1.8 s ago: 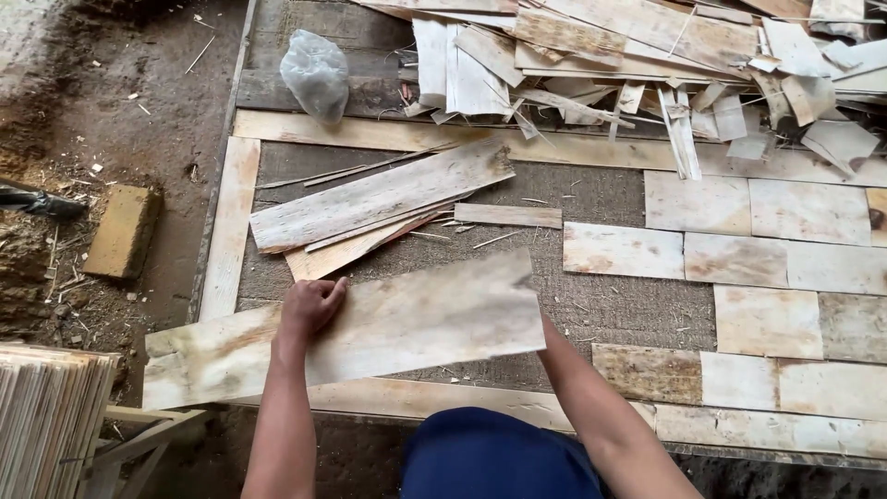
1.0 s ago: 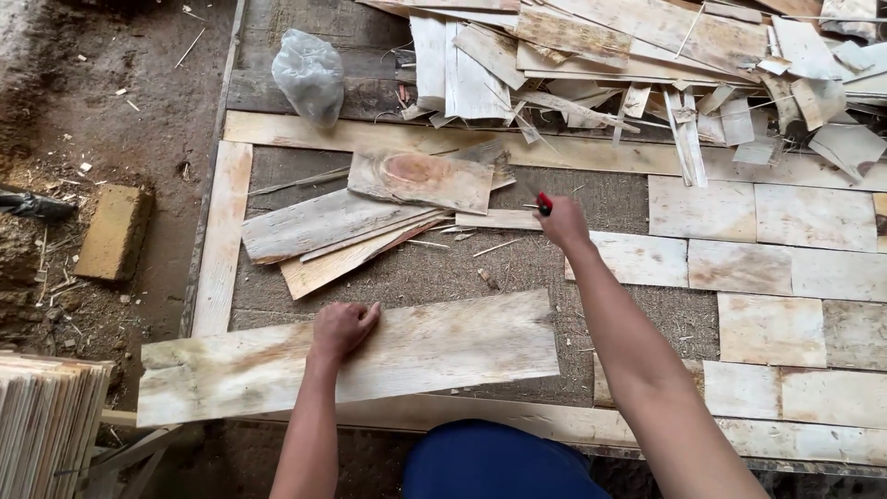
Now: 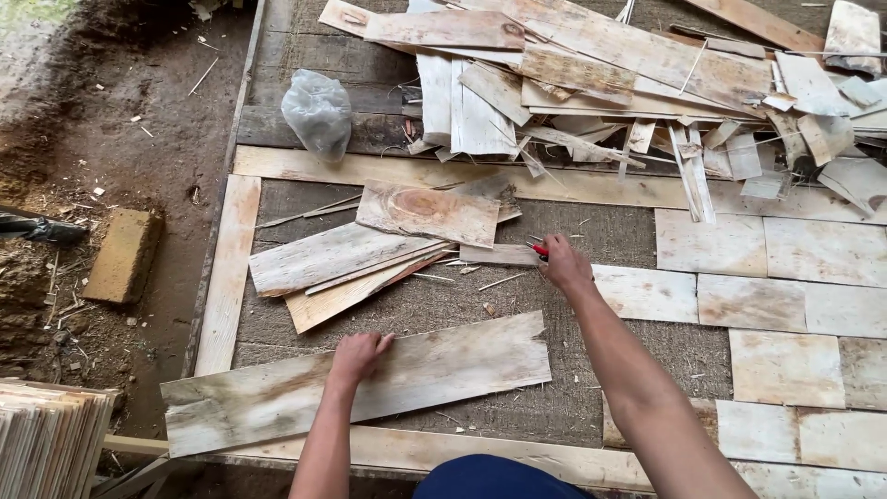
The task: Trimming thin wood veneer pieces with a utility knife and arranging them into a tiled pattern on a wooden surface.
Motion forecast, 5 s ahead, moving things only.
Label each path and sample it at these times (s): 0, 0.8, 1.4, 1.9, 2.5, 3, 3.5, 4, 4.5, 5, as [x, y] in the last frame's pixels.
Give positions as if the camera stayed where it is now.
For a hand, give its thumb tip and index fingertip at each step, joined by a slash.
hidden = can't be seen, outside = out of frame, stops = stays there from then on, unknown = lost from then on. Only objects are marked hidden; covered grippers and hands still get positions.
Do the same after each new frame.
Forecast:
narrow wooden straightedge: [504, 255] [559, 319] [523, 358] stops
red utility knife: [541, 251] [584, 357] [556, 391] [556, 383] [561, 385] [562, 387] [563, 384] [568, 381] stops
left hand: [394, 339]/[376, 352] [423, 344]/[421, 331] [493, 390]/[485, 354] [527, 378]/[522, 340] stops
right hand: [539, 267]/[542, 250] [557, 360]/[567, 366] [536, 392]/[539, 388] [538, 388]/[539, 386] [541, 395]/[547, 391] [542, 395]/[550, 392] [541, 392]/[551, 389] [552, 391]/[555, 387] stops

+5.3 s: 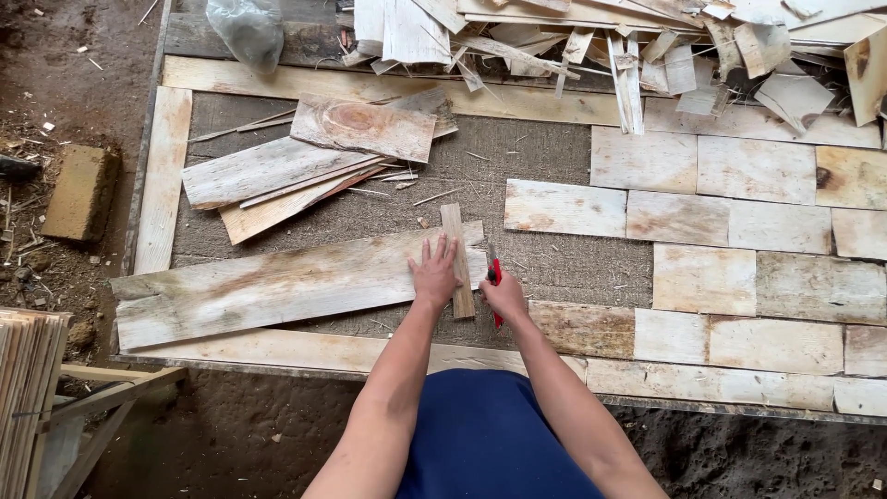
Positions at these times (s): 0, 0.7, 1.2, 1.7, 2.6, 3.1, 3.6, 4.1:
red utility knife: [495, 279] [472, 243] [466, 240] [469, 272] [481, 286] [473, 239] [467, 236] [473, 285]
right hand: [479, 285]/[482, 284] [460, 255]/[471, 260] [448, 253]/[461, 262] [457, 282]/[468, 291] [468, 299]/[477, 311] [463, 251]/[473, 261] [451, 251]/[462, 261] [464, 292]/[477, 304]

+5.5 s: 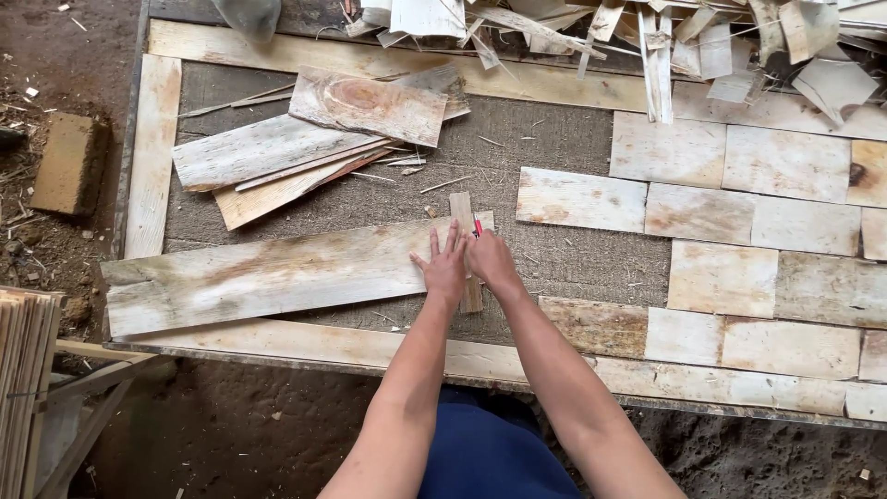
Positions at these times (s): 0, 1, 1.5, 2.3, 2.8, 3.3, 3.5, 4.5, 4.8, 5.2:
red utility knife: [478, 230] [485, 295] [488, 299] [475, 229] [478, 251] [485, 296] [487, 303] [477, 228] [477, 241] [484, 285]
right hand: [463, 241]/[474, 251] [477, 305]/[489, 313] [477, 308]/[487, 317] [463, 240]/[475, 248] [466, 259]/[479, 268] [479, 306]/[491, 314] [480, 313]/[492, 321] [461, 242]/[473, 250] [465, 252]/[476, 261] [477, 295]/[488, 304]

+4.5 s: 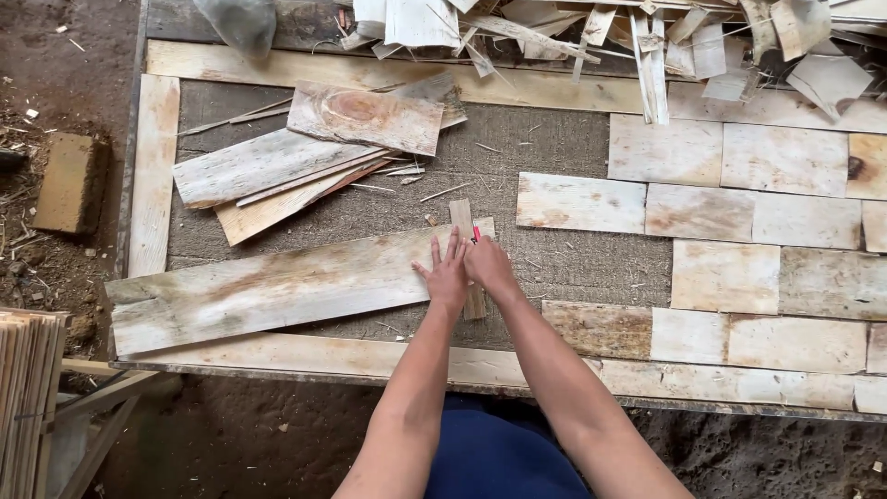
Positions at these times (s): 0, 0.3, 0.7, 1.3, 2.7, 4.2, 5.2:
red utility knife: [475, 236] [477, 248] [485, 291] [494, 291] [487, 306] [478, 259] [513, 334]
left hand: [461, 280]/[467, 242] [461, 275]/[466, 243] [466, 280]/[466, 242] [469, 284]/[465, 242] [473, 283]/[466, 242] [460, 277]/[465, 242] [482, 281]/[458, 254]
right hand: [460, 250]/[472, 257] [464, 260]/[476, 267] [478, 302]/[490, 310] [481, 307]/[488, 324] [480, 315]/[489, 316] [458, 270]/[473, 277] [506, 332]/[505, 343]

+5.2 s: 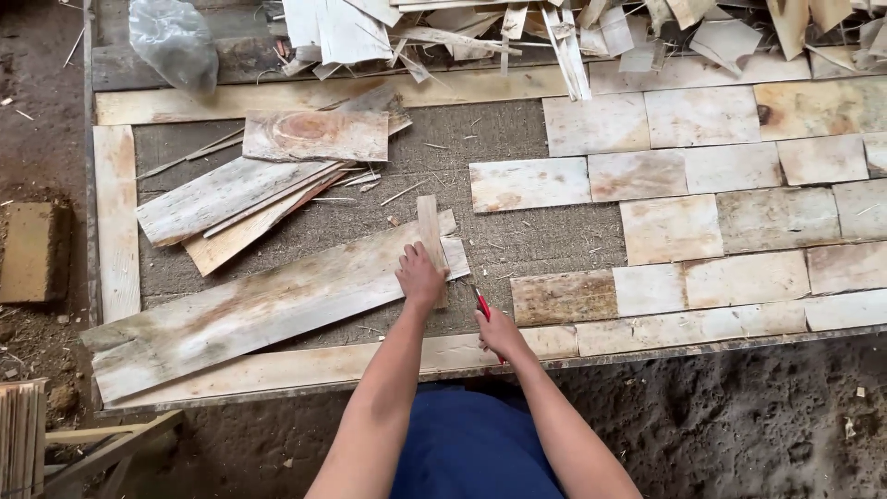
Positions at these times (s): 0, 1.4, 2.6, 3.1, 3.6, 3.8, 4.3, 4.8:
long pale veneer sheet: [277, 305] [272, 308] [275, 319] [271, 314] [266, 313] stops
narrow wooden straightedge: [432, 247] [345, 185] stops
red utility knife: [484, 312] [479, 274] [480, 229] [521, 233] [522, 250] [511, 240] [501, 238] [468, 253]
small rectangular veneer offcut: hidden hidden hidden [483, 281] [490, 261] [475, 259] [431, 262] [426, 246]
small squarish veneer offcut: hidden hidden hidden [496, 241] [508, 247] [496, 239] [484, 237] [437, 215]
left hand: [448, 269]/[422, 248] [415, 226]/[401, 240] [433, 238]/[423, 248] [430, 231]/[423, 243] [432, 239]/[427, 224] [465, 269]/[463, 238] [429, 252]/[429, 242] [428, 244]/[423, 226]
right hand: [476, 311]/[477, 323] [458, 271]/[466, 272] [449, 235]/[465, 239] [492, 235]/[503, 234] [506, 241]/[511, 238] [491, 231]/[496, 228] [478, 226]/[489, 234] [443, 250]/[453, 254]

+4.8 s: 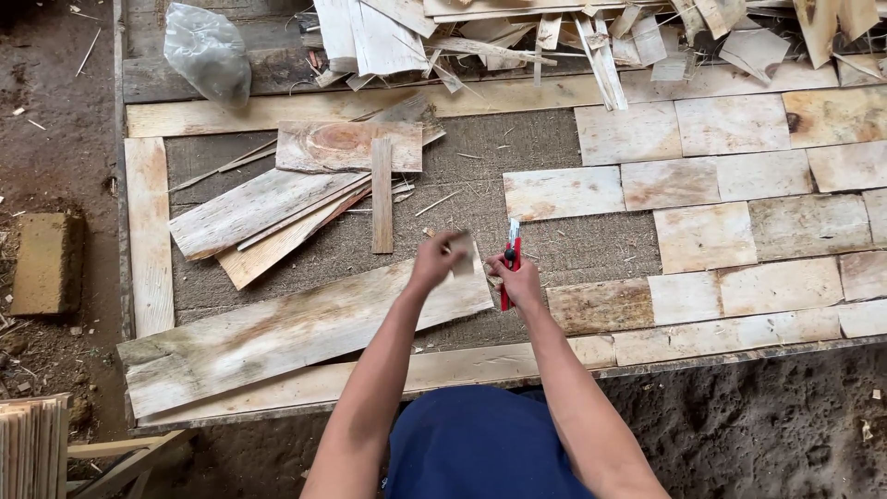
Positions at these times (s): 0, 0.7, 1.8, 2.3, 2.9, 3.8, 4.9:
long pale veneer sheet: [305, 330] [307, 329] [318, 330] [319, 327] [325, 323] [324, 324] [426, 308]
red utility knife: [510, 261] [503, 274] [448, 217] [435, 213] [413, 202] [429, 208] [602, 283]
small rectangular veneer offcut: [462, 254] [411, 209] [411, 209] [411, 209] [403, 199] [388, 196] [388, 196]
small squarish veneer offcut: [474, 223] [410, 194] [410, 194] [410, 194] [403, 187] [393, 188] [393, 188]
left hand: [468, 253]/[462, 234] [387, 273]/[376, 271] [401, 279]/[395, 280] [402, 279]/[395, 281] [402, 278]/[394, 280] [401, 278]/[393, 279] [477, 260]/[471, 255]
right hand: [485, 259]/[493, 262] [491, 291]/[496, 288] [433, 240]/[450, 229] [426, 231]/[432, 225] [406, 219]/[407, 211] [408, 217]/[414, 202] [583, 278]/[590, 283]

